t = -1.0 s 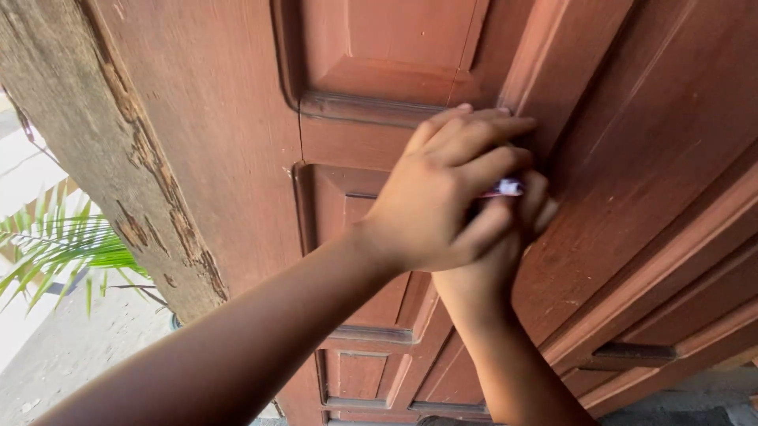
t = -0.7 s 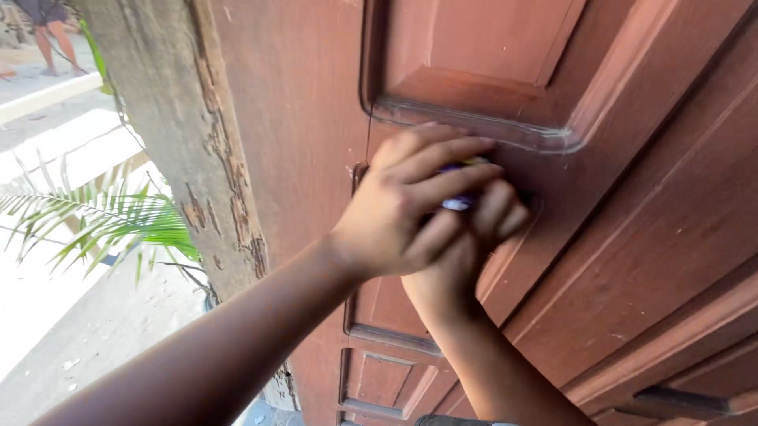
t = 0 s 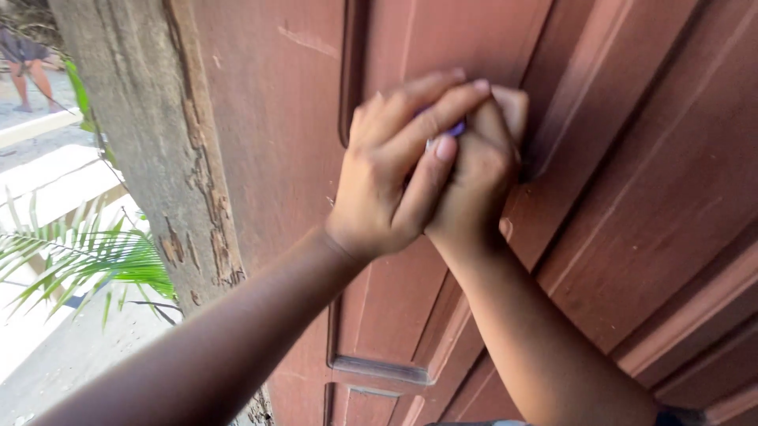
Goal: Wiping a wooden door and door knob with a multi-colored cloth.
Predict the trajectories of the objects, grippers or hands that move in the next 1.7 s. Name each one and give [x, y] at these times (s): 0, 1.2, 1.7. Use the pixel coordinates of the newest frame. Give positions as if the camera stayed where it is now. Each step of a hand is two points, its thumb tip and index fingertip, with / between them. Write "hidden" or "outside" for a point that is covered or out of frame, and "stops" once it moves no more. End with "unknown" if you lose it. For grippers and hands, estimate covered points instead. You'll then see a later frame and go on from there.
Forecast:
multi-colored cloth: [450, 128] hidden [333, 39]
left hand: [448, 142]/[471, 94] outside [341, 63]/[328, 28]
right hand: [413, 118]/[421, 117] [380, 30]/[399, 8] [334, 120]/[335, 130]

